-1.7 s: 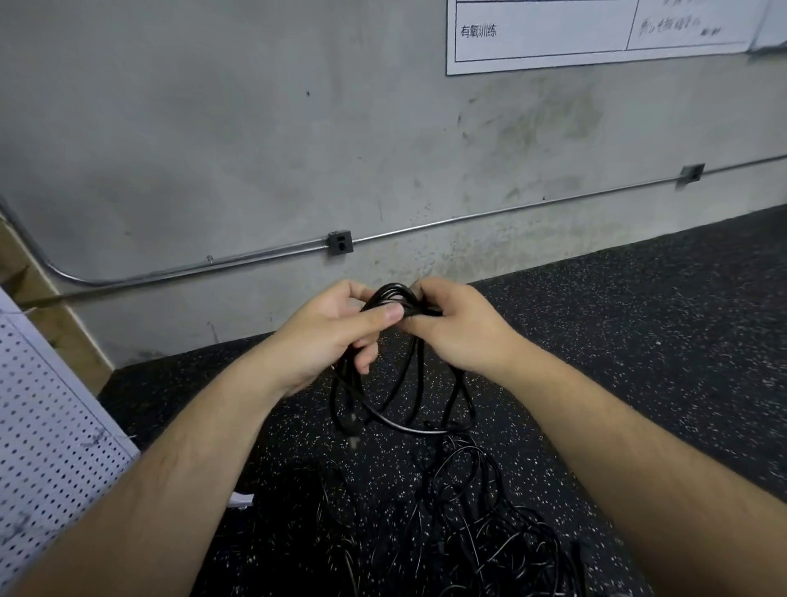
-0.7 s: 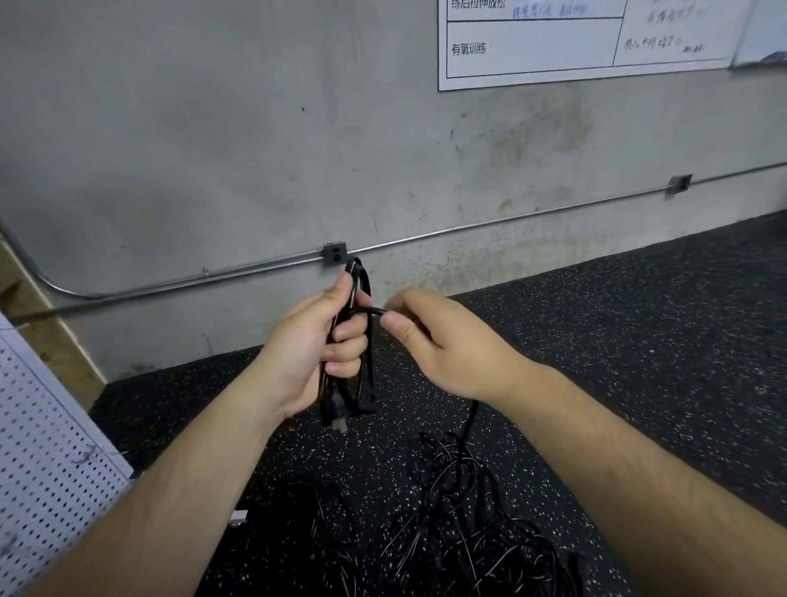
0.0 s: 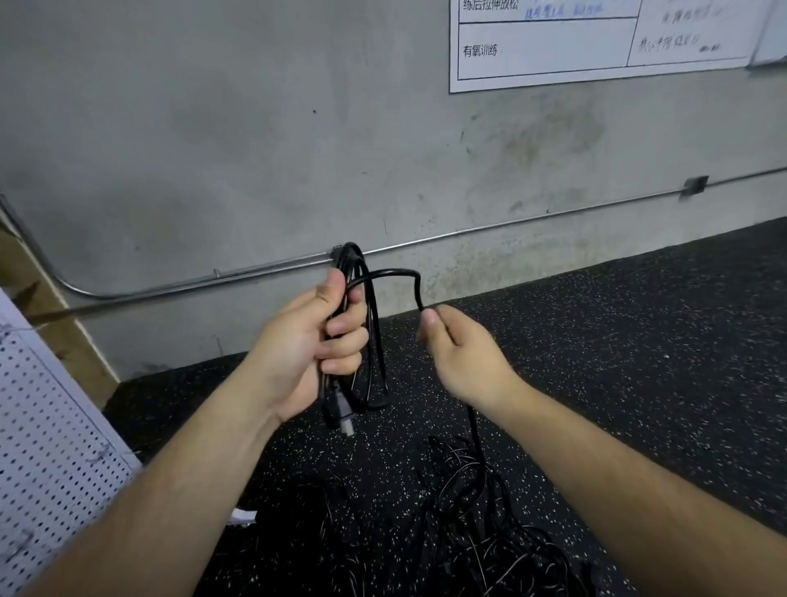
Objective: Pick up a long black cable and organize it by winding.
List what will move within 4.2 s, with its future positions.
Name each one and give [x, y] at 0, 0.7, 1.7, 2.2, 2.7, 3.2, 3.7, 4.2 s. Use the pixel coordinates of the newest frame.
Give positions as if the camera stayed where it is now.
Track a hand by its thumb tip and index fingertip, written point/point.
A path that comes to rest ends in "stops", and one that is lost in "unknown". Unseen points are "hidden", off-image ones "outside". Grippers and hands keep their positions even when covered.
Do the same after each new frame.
long black power cable: [369, 332] [371, 317] [308, 357] [333, 377] [369, 371] [341, 347] [383, 358] [408, 356]
left hand: [339, 270]/[358, 300] [410, 303]/[391, 334] [267, 251]/[296, 298] [341, 273]/[358, 303] [399, 311]/[397, 350] [306, 250]/[329, 300] [295, 254]/[353, 309] [322, 262]/[370, 329]
right hand: [426, 313]/[422, 343] [393, 328]/[396, 349] [434, 353]/[421, 363] [387, 413]/[376, 403] [386, 360]/[420, 351] [452, 328]/[428, 343] [409, 300]/[401, 288] [429, 284]/[401, 313]

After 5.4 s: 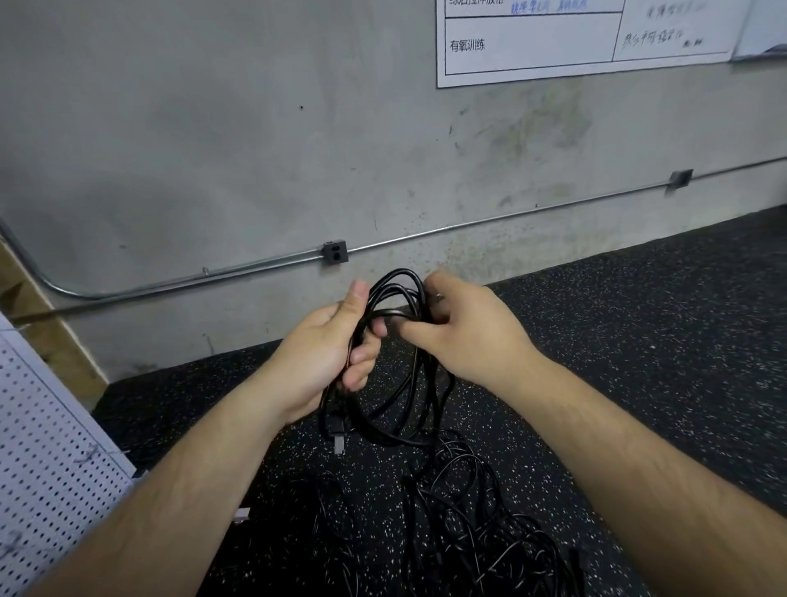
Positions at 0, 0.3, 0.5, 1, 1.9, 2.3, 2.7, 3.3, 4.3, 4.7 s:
long black power cable: [412, 363] [429, 361] [424, 351] [407, 354] [369, 327] [298, 286] [294, 288] [378, 334] [300, 288] [319, 299]
left hand: [367, 278]/[385, 331] [423, 351]/[410, 356] [414, 360]/[395, 366] [388, 303]/[407, 336] [398, 340]/[399, 346] [331, 290]/[341, 308] [319, 293]/[323, 298] [417, 344]/[417, 352] [336, 284]/[338, 294] [359, 294]/[361, 308]
right hand: [393, 321]/[419, 309] [426, 291]/[444, 305] [446, 300]/[454, 297] [399, 299]/[394, 288] [395, 301]/[398, 260] [378, 421]/[378, 436] [394, 429]/[398, 438] [409, 324]/[404, 314] [435, 455]/[459, 466] [462, 513]/[461, 496]

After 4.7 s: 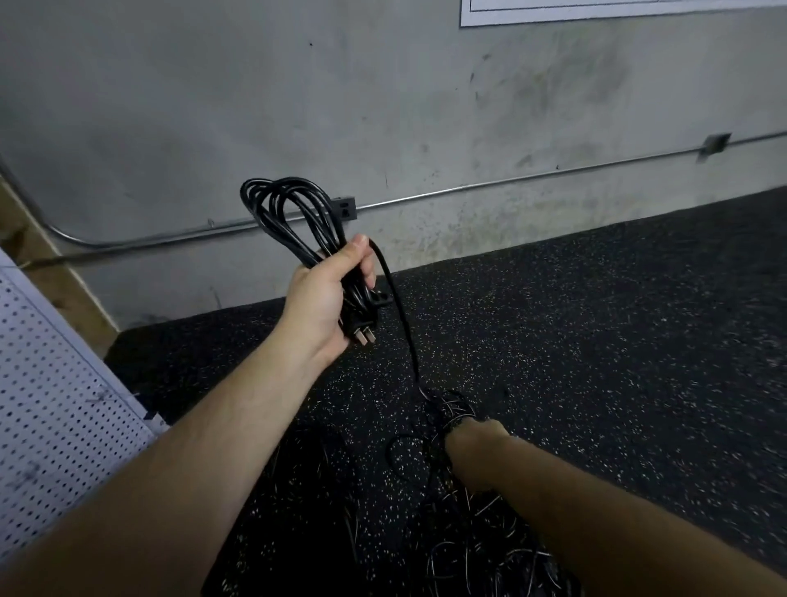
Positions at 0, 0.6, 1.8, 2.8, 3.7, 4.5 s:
long black power cable: [326, 246] [304, 228] [300, 238] [348, 254] [351, 256] [402, 290]
left hand: [369, 240]/[371, 255] [346, 226]/[340, 251] [328, 224]/[336, 243] [348, 260]/[351, 264] [331, 219]/[350, 262] [393, 252]/[409, 311]
right hand: [462, 466]/[462, 450] [373, 377]/[387, 337] [472, 224]/[439, 271] [414, 350]/[366, 326] [443, 300]/[438, 313] [432, 252]/[426, 267]

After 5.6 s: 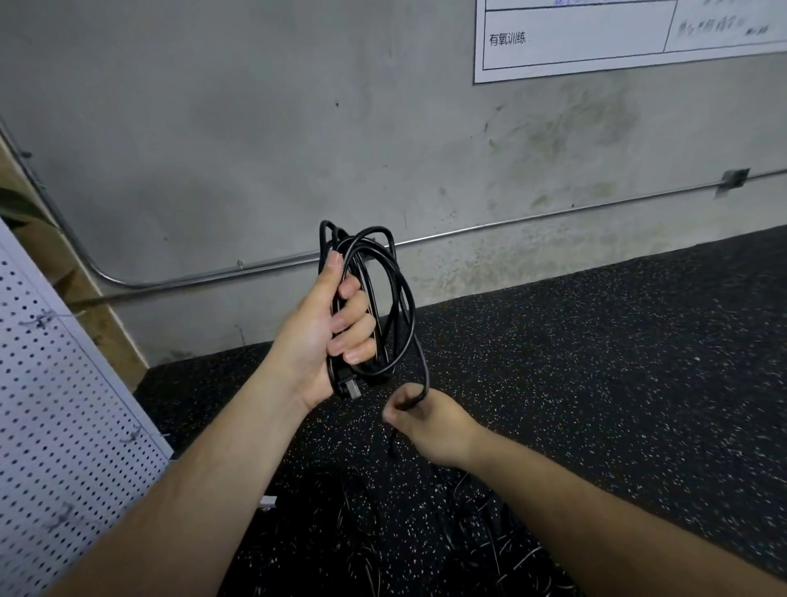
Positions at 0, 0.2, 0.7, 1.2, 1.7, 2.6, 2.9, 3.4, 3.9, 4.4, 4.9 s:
long black power cable: [375, 314] [341, 294] [396, 305] [385, 308] [412, 321] [381, 307] [347, 294] [325, 288] [416, 338] [396, 308] [385, 314]
left hand: [336, 251]/[350, 291] [323, 251]/[339, 290] [421, 303]/[422, 331] [383, 264]/[366, 292] [390, 280]/[406, 325] [422, 311]/[427, 304] [399, 309]/[385, 280] [369, 300]/[361, 284] [424, 295]/[445, 348] [385, 275]/[365, 309] [397, 295]/[408, 316]
right hand: [386, 410]/[385, 413] [405, 386]/[412, 390] [412, 359]/[420, 353] [460, 361]/[455, 389] [433, 332]/[436, 348] [442, 347]/[417, 319] [426, 366]/[430, 362] [421, 454]/[439, 466] [431, 335]/[458, 330] [479, 349]/[474, 372] [452, 327]/[435, 337]

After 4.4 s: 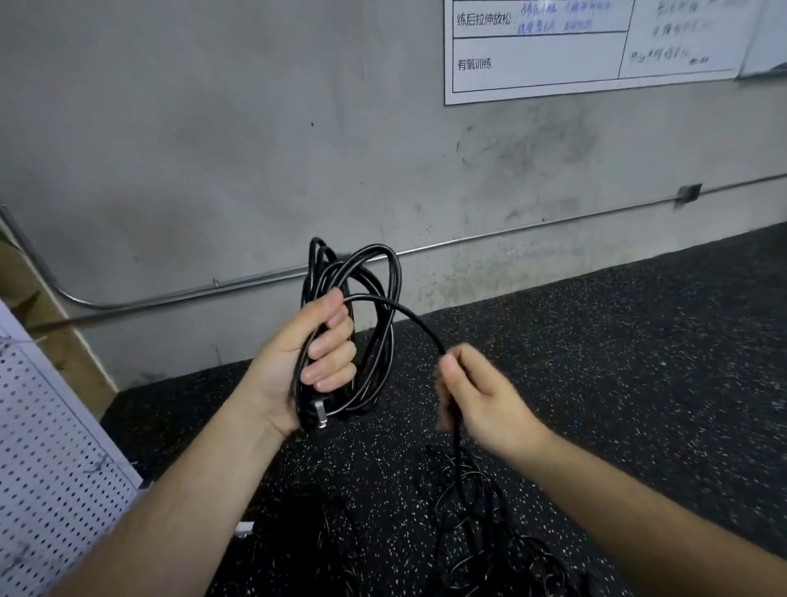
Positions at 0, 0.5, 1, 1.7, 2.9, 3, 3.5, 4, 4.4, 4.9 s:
long black power cable: [363, 326] [352, 332] [367, 342] [317, 319] [351, 337] [371, 351] [389, 358] [343, 325] [311, 304] [320, 318]
left hand: [348, 295]/[330, 329] [363, 313]/[374, 333] [398, 336]/[397, 348] [354, 306]/[346, 311] [339, 293]/[357, 330] [358, 307]/[385, 353] [379, 325]/[384, 347] [318, 284]/[327, 306] [279, 260]/[291, 282] [313, 288]/[325, 310]
right hand: [445, 363]/[441, 385] [418, 343]/[402, 353] [395, 353]/[411, 363] [409, 399]/[411, 407] [454, 341]/[445, 357] [459, 328]/[449, 341] [438, 335]/[450, 329] [432, 394]/[456, 402] [427, 432]/[430, 373] [399, 362]/[395, 352]

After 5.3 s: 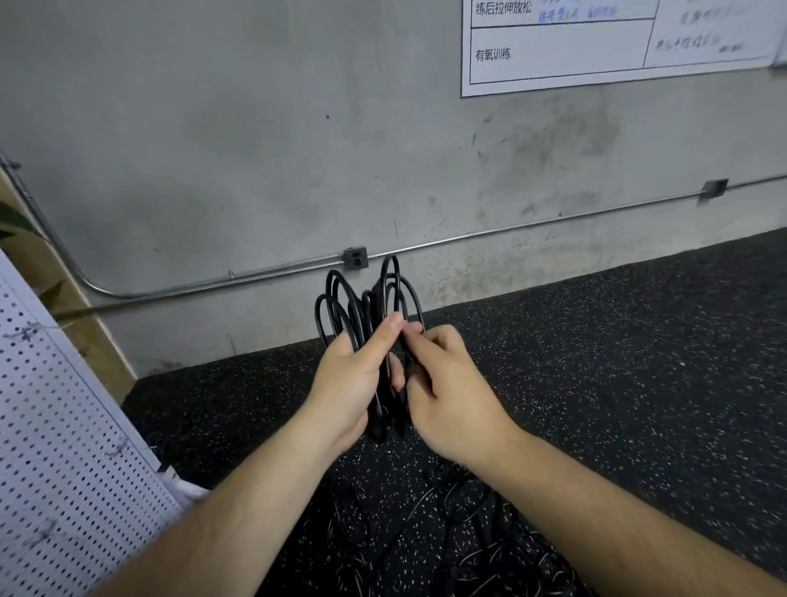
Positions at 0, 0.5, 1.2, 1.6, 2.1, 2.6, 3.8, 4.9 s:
long black power cable: [373, 322] [342, 322] [349, 327] [375, 317] [423, 362] [397, 364] [428, 390] [325, 309]
left hand: [399, 313]/[414, 324] [354, 288]/[371, 295] [364, 295]/[381, 302] [407, 321]/[393, 334] [423, 328]/[395, 359] [388, 354]/[396, 348] [416, 335]/[416, 341] [300, 275]/[292, 280]
right hand: [407, 367]/[389, 332] [430, 376]/[424, 396] [405, 462]/[423, 468] [373, 396]/[386, 391] [433, 338]/[469, 335] [478, 299]/[469, 319] [418, 319]/[419, 319] [410, 406]/[422, 423]

